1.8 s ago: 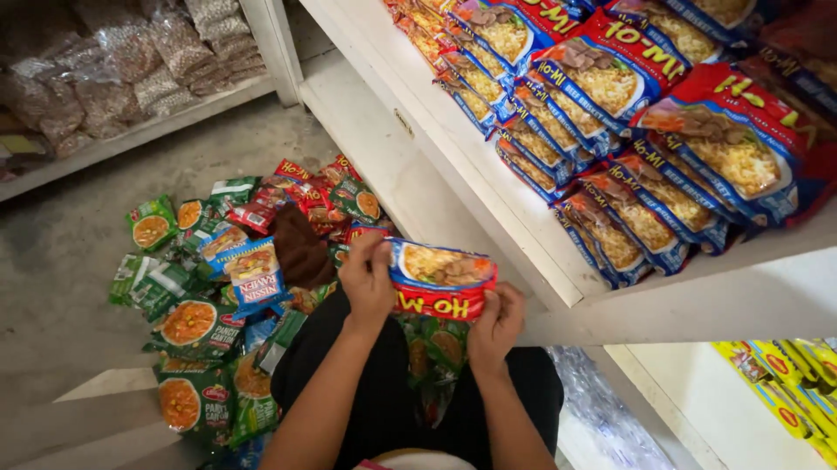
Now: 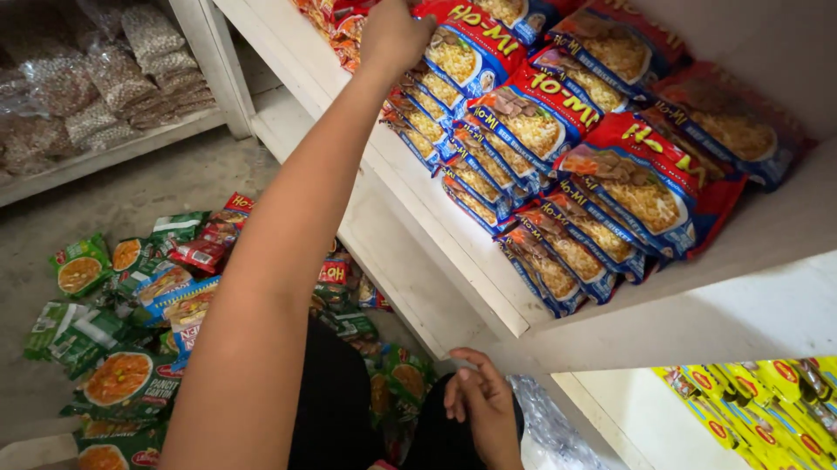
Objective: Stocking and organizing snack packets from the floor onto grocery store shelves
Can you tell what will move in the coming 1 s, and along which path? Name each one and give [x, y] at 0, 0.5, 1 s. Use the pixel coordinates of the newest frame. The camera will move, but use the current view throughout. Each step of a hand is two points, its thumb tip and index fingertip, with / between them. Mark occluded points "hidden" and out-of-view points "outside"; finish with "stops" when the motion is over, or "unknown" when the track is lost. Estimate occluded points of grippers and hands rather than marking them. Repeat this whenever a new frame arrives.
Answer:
red and blue Ho-Mi noodle packet: [463, 44] [476, 31] hidden
left hand: [431, 19]/[416, 7] [539, 25]/outside unknown
right hand: [463, 371]/[452, 351] [459, 380]/[445, 362] [435, 355]/[423, 341]

